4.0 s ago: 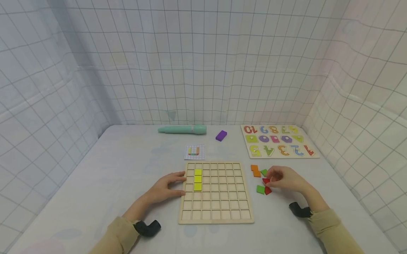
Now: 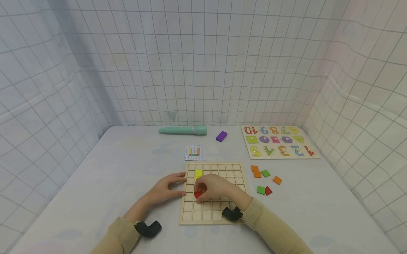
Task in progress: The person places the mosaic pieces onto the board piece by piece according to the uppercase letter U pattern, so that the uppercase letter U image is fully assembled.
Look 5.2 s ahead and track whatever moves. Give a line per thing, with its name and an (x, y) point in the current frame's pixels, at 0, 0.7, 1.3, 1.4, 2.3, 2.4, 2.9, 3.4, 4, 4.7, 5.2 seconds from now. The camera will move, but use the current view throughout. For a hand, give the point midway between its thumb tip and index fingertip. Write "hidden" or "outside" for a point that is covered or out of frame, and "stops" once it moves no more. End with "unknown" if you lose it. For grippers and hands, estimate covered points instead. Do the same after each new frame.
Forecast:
right hand: (190, 197) (191, 198) (193, 195) (194, 193) (237, 169) (242, 169) (253, 170) (258, 168) (259, 171) stops

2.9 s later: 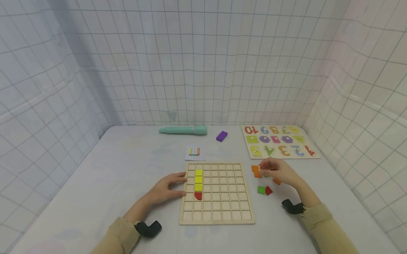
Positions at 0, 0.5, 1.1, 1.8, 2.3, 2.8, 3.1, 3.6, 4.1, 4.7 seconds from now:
green square mosaic piece: (266, 173) (266, 173) (265, 173) (266, 173) (265, 174) (264, 173) (262, 170) (246, 169) (225, 172) (208, 186)
right hand: (253, 170) (258, 168) (260, 171) (259, 172) (259, 173) (258, 173) (256, 171) (241, 170) (220, 172) (202, 186)

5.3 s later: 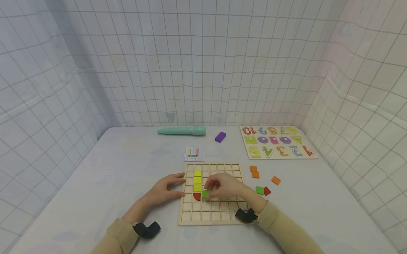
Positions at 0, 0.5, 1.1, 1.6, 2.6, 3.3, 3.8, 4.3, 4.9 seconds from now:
right hand: (199, 194) (201, 196) (201, 196) (200, 197) (200, 196) (216, 181) (235, 176) (244, 180) (248, 184)

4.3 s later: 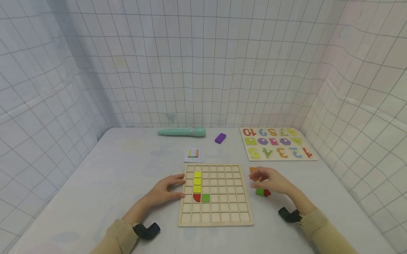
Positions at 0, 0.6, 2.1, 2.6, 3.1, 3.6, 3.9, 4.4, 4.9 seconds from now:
green square mosaic piece: (259, 192) (259, 192) (260, 190) (260, 190) (260, 190) (252, 186) (243, 186) (224, 189) (212, 195)
right hand: (243, 182) (248, 185) (250, 190) (249, 190) (249, 189) (241, 185) (233, 186) (213, 190) (202, 196)

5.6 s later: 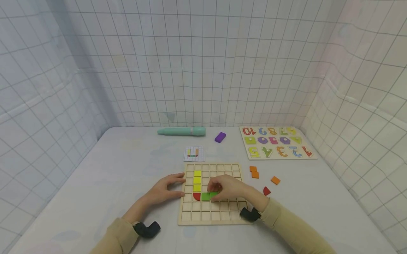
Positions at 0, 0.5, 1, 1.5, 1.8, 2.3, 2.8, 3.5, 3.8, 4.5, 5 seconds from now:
right hand: (203, 196) (204, 197) (204, 197) (206, 194) (216, 184) (240, 177) (252, 181) (256, 185) (257, 186) (258, 188) (259, 189)

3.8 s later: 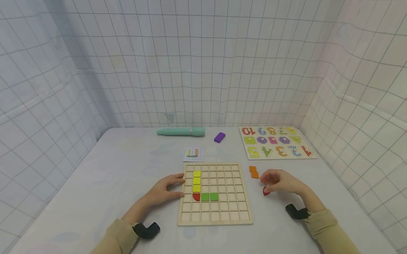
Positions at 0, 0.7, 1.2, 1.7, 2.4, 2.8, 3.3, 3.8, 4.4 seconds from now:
red quarter-circle mosaic piece: (266, 192) (266, 191) (265, 191) (266, 191) (266, 190) (266, 190) (257, 187) (239, 185) (228, 192)
right hand: (256, 186) (258, 188) (259, 189) (258, 190) (258, 191) (258, 190) (250, 188) (233, 185) (222, 192)

